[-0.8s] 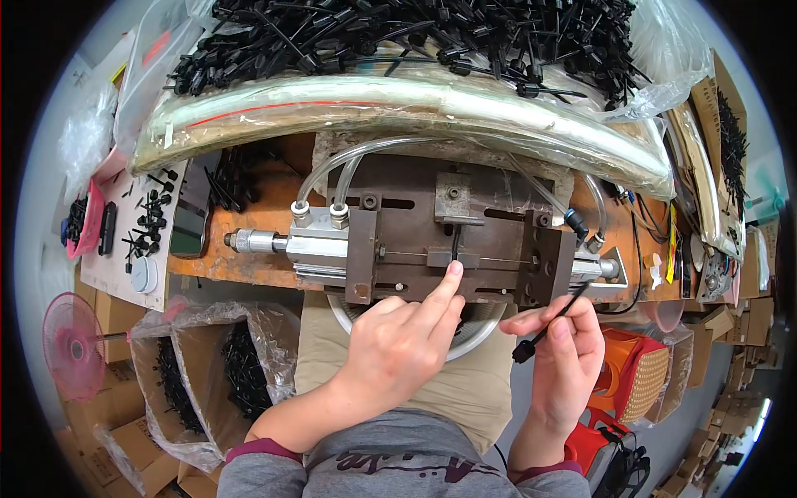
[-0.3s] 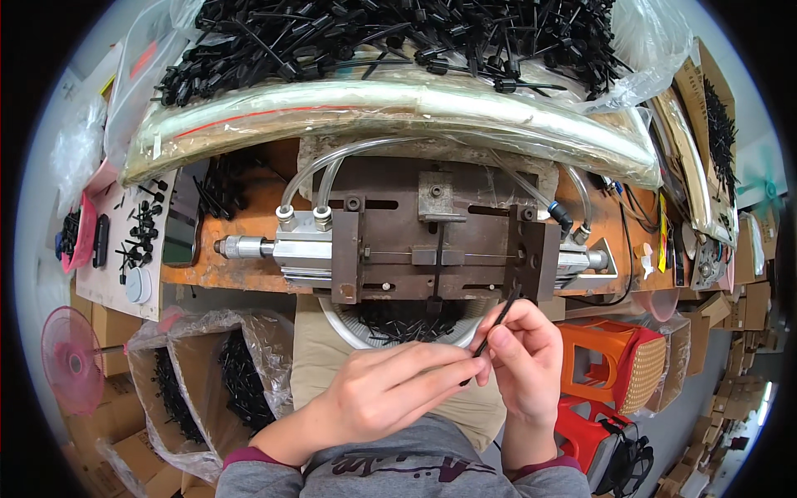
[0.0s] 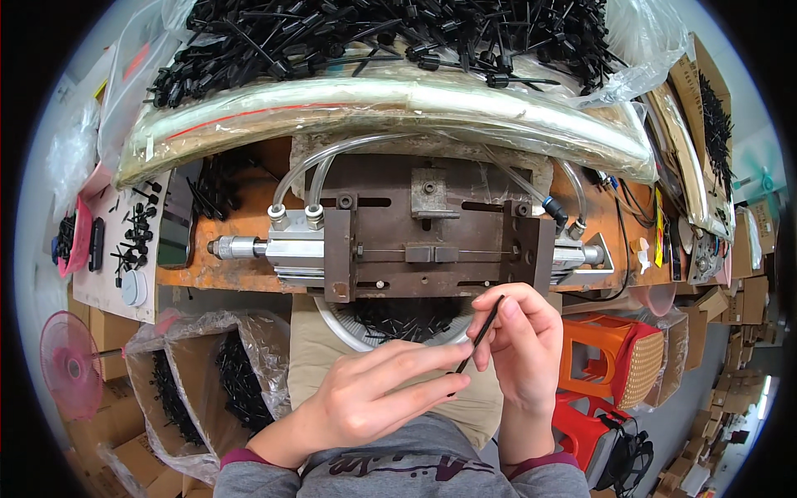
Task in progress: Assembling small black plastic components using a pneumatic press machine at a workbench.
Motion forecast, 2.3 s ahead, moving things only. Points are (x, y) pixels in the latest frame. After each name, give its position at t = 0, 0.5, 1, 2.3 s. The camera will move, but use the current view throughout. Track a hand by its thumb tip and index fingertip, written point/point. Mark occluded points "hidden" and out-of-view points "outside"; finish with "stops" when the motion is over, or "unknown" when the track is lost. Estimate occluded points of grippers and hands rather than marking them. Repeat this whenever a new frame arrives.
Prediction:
black plastic stem with knob head: (476, 345) (473, 352) (447, 308) (443, 299)
left hand: (444, 402)/(462, 377) (438, 403)/(455, 381) (428, 365)/(433, 342) (432, 354)/(434, 332)
right hand: (504, 304)/(479, 301) (496, 309)/(480, 318) (476, 319)/(466, 296) (478, 348)/(471, 332)

